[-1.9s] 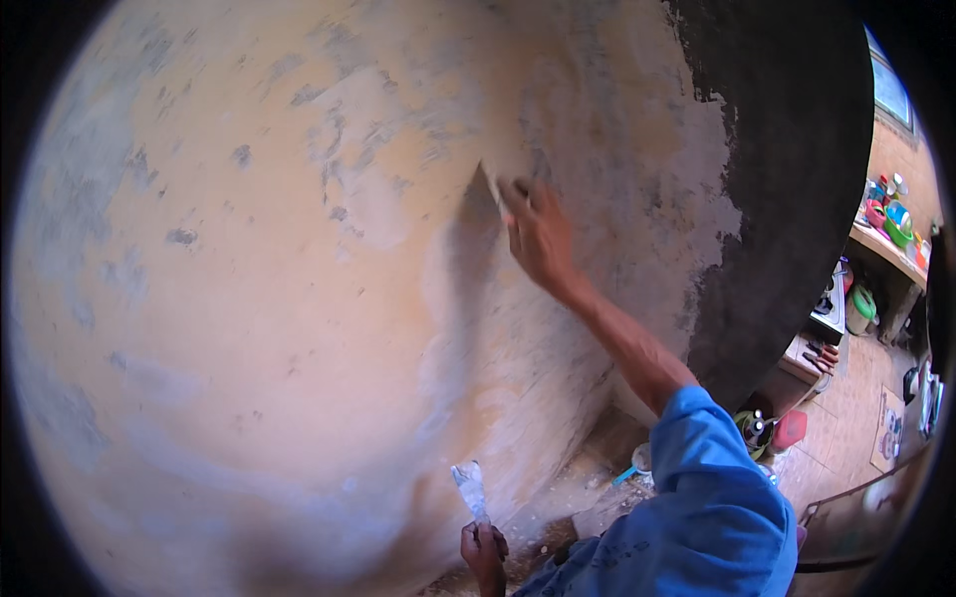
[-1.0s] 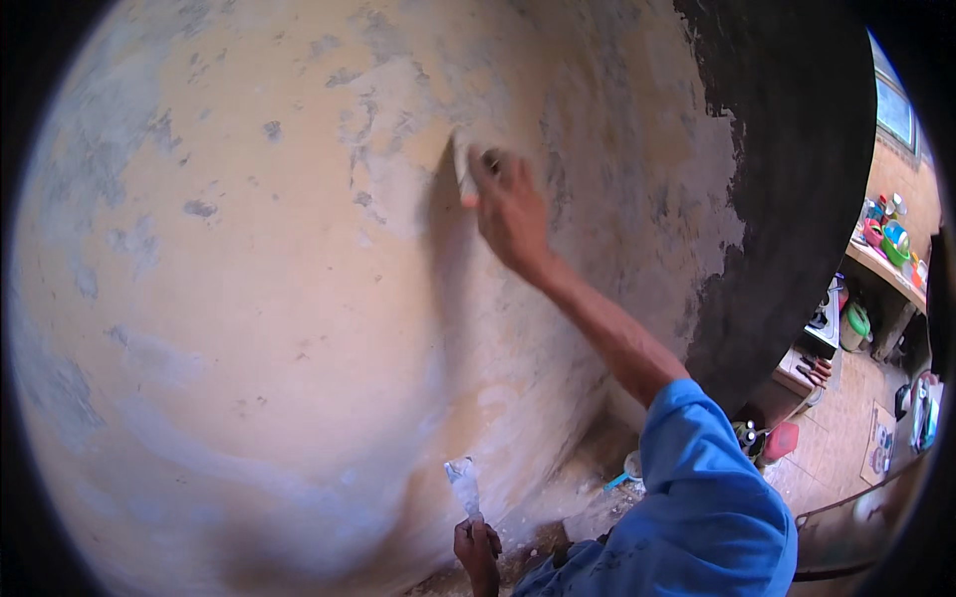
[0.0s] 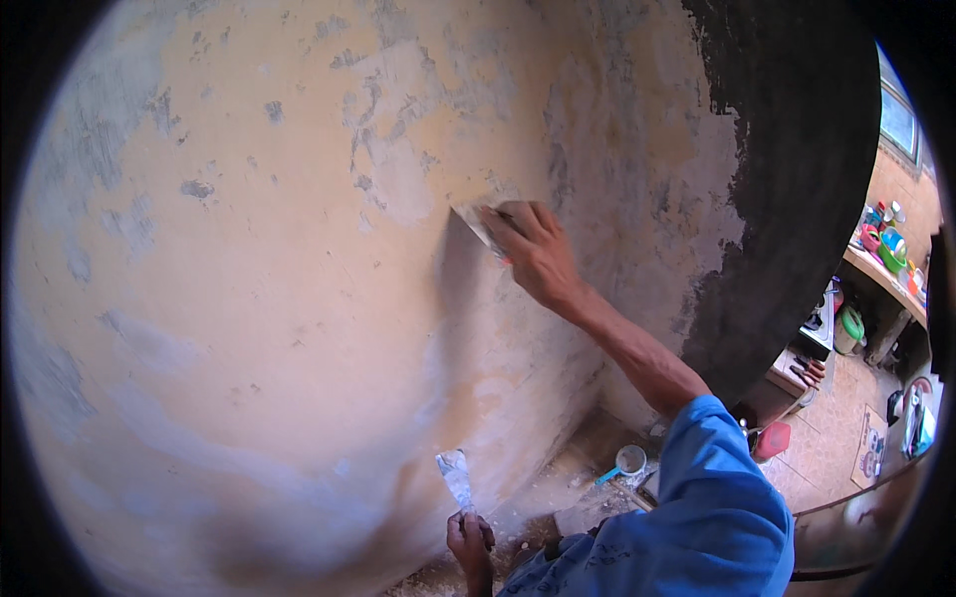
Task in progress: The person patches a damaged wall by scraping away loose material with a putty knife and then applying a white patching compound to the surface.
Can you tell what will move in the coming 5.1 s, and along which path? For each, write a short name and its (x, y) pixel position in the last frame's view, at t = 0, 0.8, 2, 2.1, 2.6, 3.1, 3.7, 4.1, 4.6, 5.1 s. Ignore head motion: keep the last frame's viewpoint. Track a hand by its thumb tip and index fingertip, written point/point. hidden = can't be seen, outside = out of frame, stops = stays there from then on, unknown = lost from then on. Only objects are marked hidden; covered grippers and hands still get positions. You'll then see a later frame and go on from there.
narrow putty knife with dark handle: (460, 488) (466, 487) (468, 484) (469, 477) (501, 416) (463, 422) (447, 474) stops
wide metal scraper with orange edge: (484, 227) (464, 226) (503, 299) (548, 319) (557, 382) (554, 404) (510, 107) (543, 101) (530, 109) (537, 96)
left hand: (469, 517)/(474, 520) (475, 514)/(478, 515) (476, 513)/(481, 513) (477, 506)/(481, 504) (502, 460)/(503, 452) (472, 466)/(473, 457) (458, 505)/(462, 504) stops
right hand: (505, 231)/(481, 199) (489, 250)/(482, 209) (523, 316)/(508, 285) (547, 343)/(528, 315) (577, 399)/(551, 379) (572, 406)/(550, 388) (520, 135)/(520, 96) (540, 130)/(540, 93) (530, 133)/(522, 94) (535, 112)/(533, 82)

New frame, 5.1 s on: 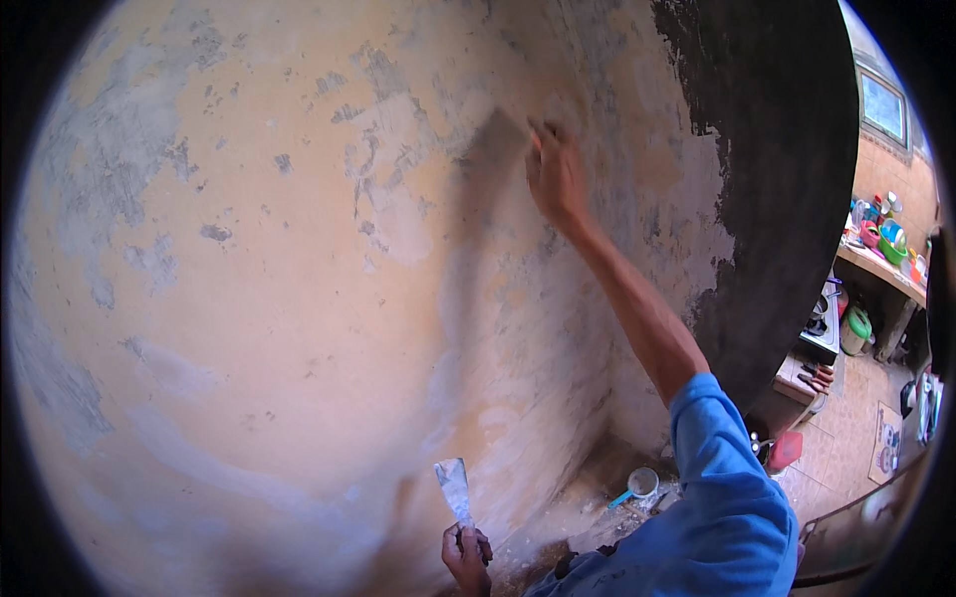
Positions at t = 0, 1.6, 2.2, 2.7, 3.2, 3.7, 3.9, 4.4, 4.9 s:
narrow putty knife with dark handle: (457, 500) (468, 493) (460, 501) (458, 499) (463, 489) (463, 489) (448, 445) (464, 426) (457, 483)
wide metal scraper with orange edge: (530, 134) (536, 151) (499, 136) (411, 129) (475, 78) (485, 160) (506, 296) (508, 382) (447, 146)
left hand: (468, 528)/(473, 530) (477, 522)/(482, 524) (471, 529)/(475, 531) (464, 525)/(472, 528) (473, 518)/(476, 522) (472, 520)/(476, 517) (457, 488)/(454, 471) (451, 472)/(441, 448) (458, 519)/(451, 504)
right hand: (529, 150)/(526, 121) (537, 168)/(529, 134) (519, 155)/(503, 127) (445, 155)/(406, 118) (484, 106)/(476, 70) (502, 178)/(482, 150) (525, 303)/(519, 299) (526, 379)/(513, 376) (469, 163)/(445, 129)

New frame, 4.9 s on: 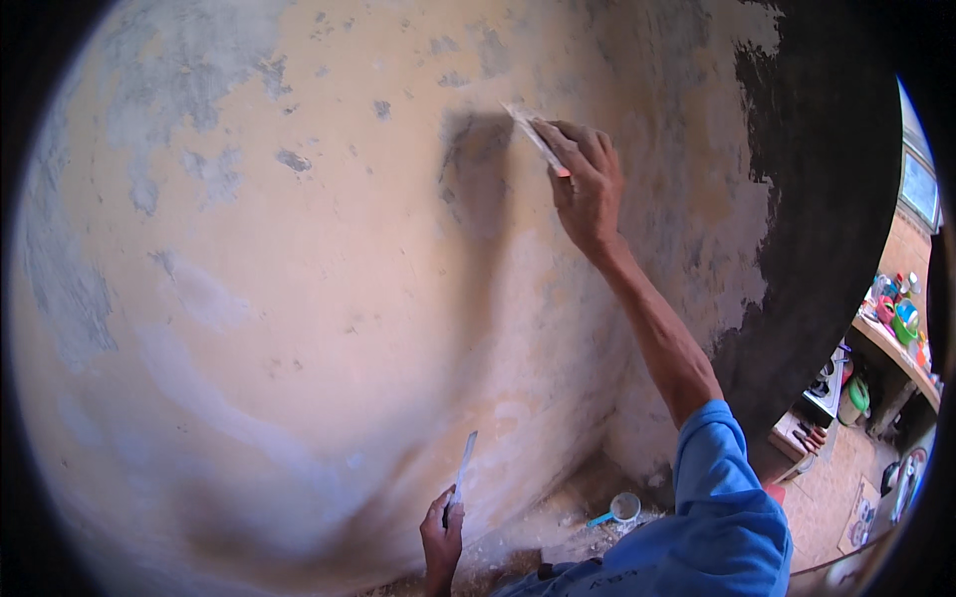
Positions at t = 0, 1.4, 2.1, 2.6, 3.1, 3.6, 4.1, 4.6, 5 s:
narrow putty knife with dark handle: (462, 472) (477, 483) (476, 493) (480, 490) (478, 490) (484, 492) stops
wide metal scraper with orange edge: (538, 139) (461, 183) (510, 204) (473, 216) (559, 187) (497, 187) (475, 166) (521, 186) (582, 103)
left hand: (456, 508)/(451, 491) (471, 519)/(466, 505) (469, 525)/(466, 514) (474, 525)/(470, 514) (471, 522)/(469, 512) (478, 525)/(473, 514) stops
right hand: (552, 160)/(542, 123) (483, 212)/(461, 171) (540, 220)/(509, 193) (502, 236)/(468, 207) (577, 204)/(565, 166) (521, 205)/(500, 173) (516, 183)/(483, 156) (545, 202)/(528, 171) (585, 127)/(584, 93)

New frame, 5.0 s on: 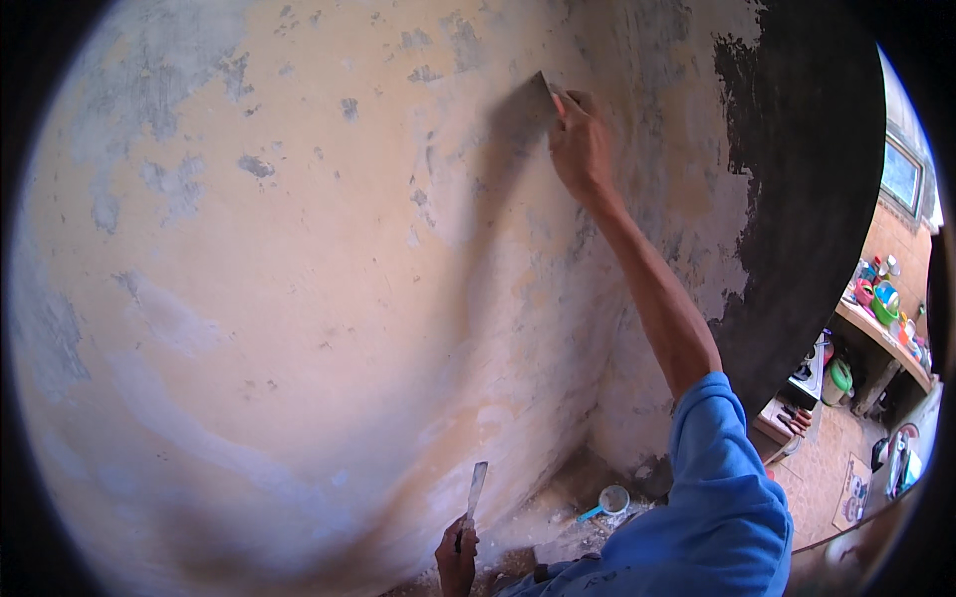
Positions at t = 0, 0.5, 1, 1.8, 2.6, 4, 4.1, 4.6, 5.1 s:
narrow putty knife with dark handle: (474, 496) (464, 500) (467, 498) (425, 503) (416, 503) (417, 559) (423, 569) (396, 578) (353, 569)
wide metal scraper with orange edge: (553, 97) (542, 112) (536, 149) (354, 298) (311, 118) (484, 477) (483, 501) (456, 539) (406, 524)
left hand: (470, 531)/(465, 520) (464, 535)/(459, 524) (466, 536)/(460, 521) (415, 539)/(414, 523) (399, 536)/(403, 519) (423, 595)/(427, 582) outside/(435, 594) outside outside/(345, 586)
right hand: (556, 122)/(555, 87) (549, 144)/(538, 104) (545, 177)/(527, 143) (397, 315)/(335, 285) (345, 150)/(308, 105) (502, 485)/(503, 487) (498, 513)/(494, 513) (469, 556)/(457, 522) (413, 530)/(398, 519)

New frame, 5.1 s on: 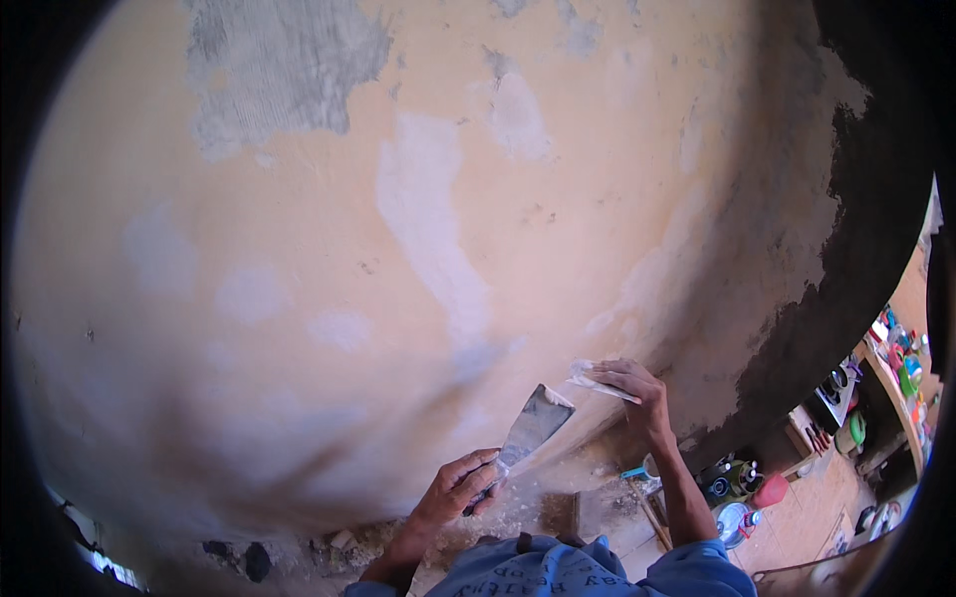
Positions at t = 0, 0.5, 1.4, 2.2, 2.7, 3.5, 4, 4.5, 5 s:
narrow putty knife with dark handle: (527, 433) (519, 423) (470, 437) (436, 467) (450, 455) (461, 460) (463, 476) (518, 482) (527, 486)
wide metal scraper with orange edge: (603, 382) (607, 383) (561, 130) (616, 126) (530, 120) (568, 152) (604, 430) (588, 505) (574, 474)
left hand: (490, 473)/(503, 457) (480, 464)/(491, 446) (450, 476)/(451, 453) (436, 482)/(435, 464) (436, 487)/(437, 472) (446, 494)/(446, 477) (451, 503)/(453, 491) (490, 497)/(497, 492) (496, 507)/(505, 500)
right hand: (609, 388)/(597, 377) (626, 391)/(608, 376) (587, 164)/(566, 123) (636, 152)/(614, 108) (550, 161)/(517, 121) (586, 191)/(570, 147) (603, 441)/(602, 428) (600, 502)/(596, 494) (584, 464)/(578, 461)

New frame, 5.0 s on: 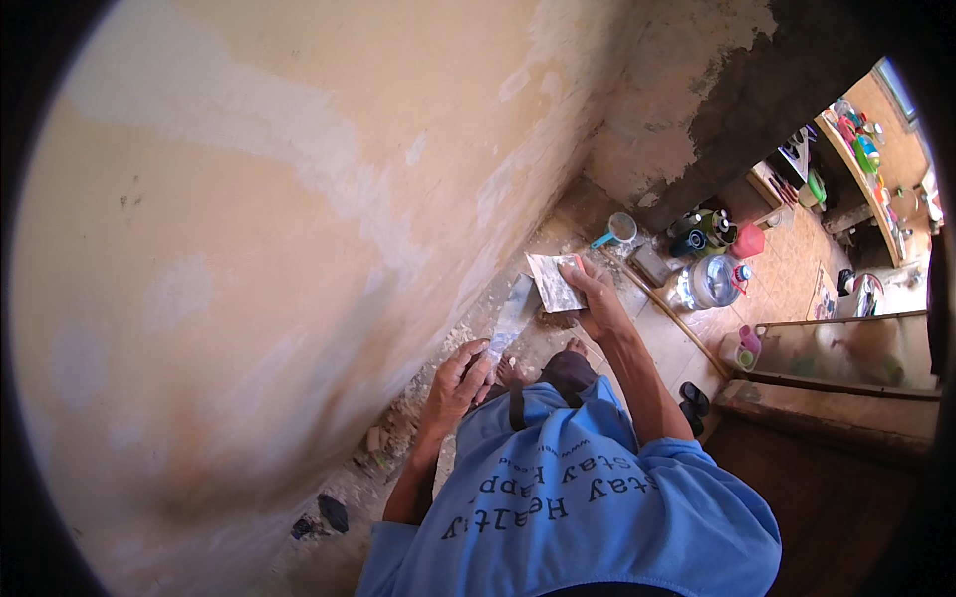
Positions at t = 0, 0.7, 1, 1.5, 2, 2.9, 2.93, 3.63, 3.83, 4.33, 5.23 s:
narrow putty knife with dark handle: (509, 319) (503, 319) (499, 301) (463, 331) (451, 322) (463, 307) (464, 305) (464, 302) (460, 298) (462, 302) (460, 307)
wide metal scraper with orange edge: (557, 282) (556, 283) (569, 268) (572, 267) (540, 72) hidden hidden hidden hidden hidden hidden
left hand: (487, 363)/(493, 347) (485, 358)/(492, 345) (480, 350)/(485, 332) (459, 358)/(466, 332) (445, 357)/(438, 344) (455, 345)/(448, 329) stops
right hand: (564, 267)/(555, 263) (569, 292)/(579, 285) (578, 282)/(587, 280) (585, 272)/(571, 256) (542, 104)/(528, 75) unknown

